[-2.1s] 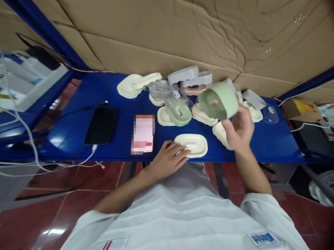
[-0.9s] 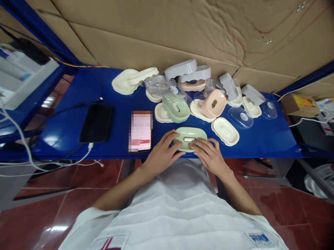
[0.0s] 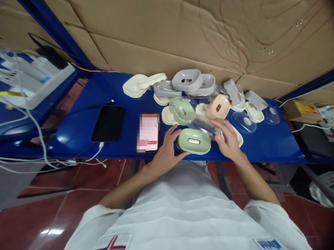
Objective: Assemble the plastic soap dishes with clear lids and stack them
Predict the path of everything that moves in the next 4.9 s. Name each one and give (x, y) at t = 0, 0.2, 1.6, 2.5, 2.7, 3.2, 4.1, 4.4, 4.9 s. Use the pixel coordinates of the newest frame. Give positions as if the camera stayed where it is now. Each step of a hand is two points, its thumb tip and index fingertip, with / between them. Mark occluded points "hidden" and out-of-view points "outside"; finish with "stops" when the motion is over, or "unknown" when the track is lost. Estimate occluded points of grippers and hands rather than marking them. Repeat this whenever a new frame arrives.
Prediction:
green soap dish tray: (194, 142) (195, 142) (272, 135) stops
peach soap dish tray: (219, 108) (219, 108) (219, 108) (212, 130) (202, 136) (199, 140) stops
cream soap dish base: (236, 136) (236, 136) (236, 136) (197, 143) (196, 148) hidden hidden hidden hidden
clear lid with sticker: (206, 126) (199, 140) (276, 134) stops
clear lid with sticker: hidden hidden hidden (218, 119) (218, 119) (218, 119) (218, 119) (225, 120) (225, 132)
left hand: (188, 153)/(182, 131) (189, 153)/(181, 126) (189, 151)/(192, 142) (190, 154)/(194, 138) (189, 154)/(194, 140) (191, 157)/(195, 142) (189, 152)/(192, 145) stops
right hand: (213, 135)/(208, 120) (209, 155)/(201, 142) (239, 144)/(249, 131) (203, 142)/(204, 135) (190, 152)/(190, 145) (203, 151)/(200, 142) (207, 144)/(204, 134) (231, 126)/(228, 124) (222, 145)/(226, 130)

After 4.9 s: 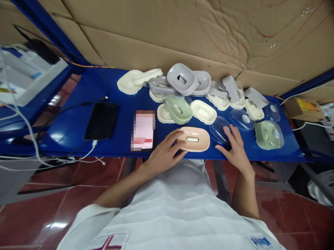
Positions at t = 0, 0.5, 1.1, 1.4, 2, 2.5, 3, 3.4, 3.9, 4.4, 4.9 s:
green soap dish tray: (178, 109) (178, 109) (178, 109) (178, 109) (178, 109) (178, 109) (189, 123) (192, 137) (206, 130) (203, 138) (193, 142)
peach soap dish tray: (193, 139) (191, 140) (192, 140) (259, 125) (286, 135) (294, 140) stops
grey soap dish tray: (201, 83) (201, 83) (201, 83) (201, 83) (201, 83) (201, 83) (201, 83) (201, 83) (201, 83) (201, 83) (197, 96)
cream soap dish base: (204, 112) (204, 112) (204, 112) (204, 112) (204, 112) (204, 112) (204, 112) (203, 114) (204, 142) hidden hidden
clear lid with sticker: (221, 130) (196, 139) (196, 137) (264, 124) (288, 134) (292, 137) stops
left hand: (185, 151)/(187, 145) (186, 153)/(186, 131) (185, 151)/(186, 131) (184, 149)/(187, 132) (184, 149)/(187, 140) (183, 149)/(188, 138) (180, 145)/(184, 131) (182, 148)/(186, 143) (196, 142)/(199, 138) (193, 150)/(195, 147) (184, 153)/(187, 149)
right hand: (220, 143)/(224, 128) (198, 153)/(191, 142) (198, 152)/(193, 140) (245, 143)/(273, 132) (290, 136)/(294, 129) (199, 125)/(198, 116) (203, 138)/(195, 132) (211, 132)/(208, 122) (213, 150)/(217, 134) (215, 141)/(208, 132) (181, 112)/(178, 102)

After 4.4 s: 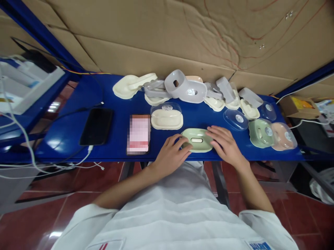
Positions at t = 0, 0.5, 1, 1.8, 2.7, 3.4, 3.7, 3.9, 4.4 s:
green soap dish tray: (197, 140) (187, 143) (188, 143) (189, 141) (200, 138) (292, 132) stops
grey soap dish tray: (194, 92) (189, 98) (188, 102) (188, 102) (188, 102) (188, 102) (188, 102) (188, 102) (199, 113)
cream soap dish base: (167, 119) (167, 119) (167, 119) (167, 119) (167, 119) (167, 119) (168, 120) (177, 130) (183, 136)
clear lid with sticker: (167, 110) (167, 110) (189, 140) (190, 138) (202, 136) (297, 130) stops
left hand: (189, 151)/(191, 148) (180, 155)/(183, 151) (182, 155)/(182, 138) (184, 152)/(184, 137) (183, 153)/(183, 135) (181, 151)/(185, 142) (178, 144)/(180, 133) (177, 147)/(186, 141) (178, 148)/(180, 145)
right hand: (210, 142)/(203, 133) (176, 115)/(173, 104) (196, 154)/(198, 141) (201, 151)/(201, 138) (206, 151)/(208, 133) (276, 136)/(318, 134) (258, 126)/(264, 116) (216, 121)/(221, 105) (212, 109)/(209, 106)

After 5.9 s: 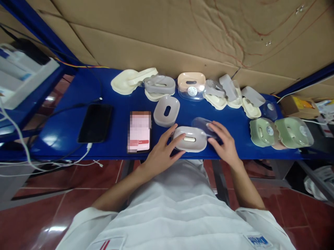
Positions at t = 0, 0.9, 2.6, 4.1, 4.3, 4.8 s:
green soap dish tray: (263, 133) (264, 132) (215, 128) stops
green soap dish tray: (294, 133) (294, 133) (245, 121) (242, 123) stops
peach soap dish tray: (278, 143) hidden (229, 124) (227, 125) stops
grey soap dish tray: (189, 139) (189, 141) (135, 96) (132, 87) stops
grey soap dish tray: (166, 111) (166, 111) (166, 111) (183, 124) stops
clear lid with sticker: (266, 131) (267, 130) (212, 123) stops
clear lid with sticker: (299, 131) (299, 131) (249, 119) (247, 120) stops
clear lid with sticker: (204, 128) (191, 138) (135, 91) (131, 77) stops
left hand: (183, 150)/(185, 135) (183, 155)/(184, 140) (150, 110)/(137, 86) (184, 143)/(190, 129) (183, 137)/(188, 128) (186, 138)/(186, 128)
right hand: (209, 139)/(209, 124) (248, 137)/(268, 129) (232, 133)/(262, 122) (228, 134)/(259, 125) (226, 135)/(256, 125) (226, 135)/(255, 125)

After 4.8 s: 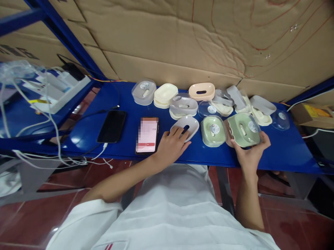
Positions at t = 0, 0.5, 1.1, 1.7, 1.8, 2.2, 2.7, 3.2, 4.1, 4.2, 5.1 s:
green soap dish tray: (213, 131) (213, 131) (213, 131) (213, 131) (213, 131) (211, 133) (211, 139) (206, 145) (199, 148) (198, 148) (125, 112)
green soap dish tray: (244, 129) (252, 116) (135, 73) stops
peach soap dish tray: (229, 132) (228, 118) (184, 104) (142, 89) stops
grey soap dish tray: (185, 128) (176, 131) (176, 131) (176, 131) (176, 131) (178, 130) stops
clear lid with sticker: (214, 128) (214, 128) (214, 128) (214, 128) (214, 128) (207, 128) (214, 133) (208, 142) (199, 146) (198, 146) (125, 110)
clear lid with sticker: (248, 127) (259, 113) (132, 66) (135, 65) stops
left hand: (189, 143)/(189, 133) (214, 148)/(213, 117) (127, 61)/(120, 63) (134, 56)/(135, 56) (126, 54)/(116, 46) (183, 149)/(187, 139) (215, 159)/(213, 139) (199, 162)/(209, 136) (194, 163)/(200, 149) (195, 161)/(199, 149) (139, 122)/(124, 113)
right hand: (229, 141)/(260, 132) (231, 131)/(269, 116) (131, 84)/(144, 58) (151, 90)/(151, 74) (171, 100)/(166, 92) (205, 143)/(204, 128) (222, 145)/(223, 129) (216, 154)/(215, 137) (206, 161)/(201, 148) (206, 162)/(200, 149) (188, 143)/(182, 132)

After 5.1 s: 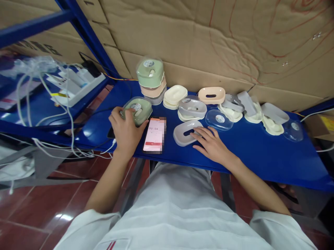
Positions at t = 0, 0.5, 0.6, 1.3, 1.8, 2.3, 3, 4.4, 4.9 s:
green soap dish tray: (137, 111) (143, 111) (145, 112) stops
grey soap dish tray: (188, 133) (189, 133) (189, 132) (206, 135) (194, 140) (196, 143) (200, 150) (198, 142) (196, 145)
grey soap dish tray: (192, 108) (192, 108) (192, 108) (192, 108) (192, 108) (195, 111) (204, 138) (243, 136) (243, 136)
cream soap dish base: (190, 117) (190, 117) (190, 117) (190, 117) (190, 117) (190, 117) (190, 117) (197, 152) hidden
clear lid with sticker: (136, 108) (142, 109) stops
clear lid with sticker: (189, 102) (189, 102) (189, 102) (189, 102) (189, 102) (189, 102) (189, 102) (189, 102) (186, 116)
left hand: (148, 121)/(135, 111) (150, 124)/(142, 113) (151, 124)/(143, 113) (156, 152)/(150, 141) (167, 150)/(154, 133) (187, 155)/(190, 151) (187, 157)/(191, 143) (189, 153)/(191, 150) (187, 156)/(189, 152)
right hand: (194, 146)/(190, 134) (192, 146)/(188, 133) (195, 148)/(190, 137) (210, 151)/(207, 141) (203, 152)/(198, 143) (201, 117)/(199, 113) (214, 154)/(209, 146) (209, 156)/(203, 146) (196, 122)/(190, 113)

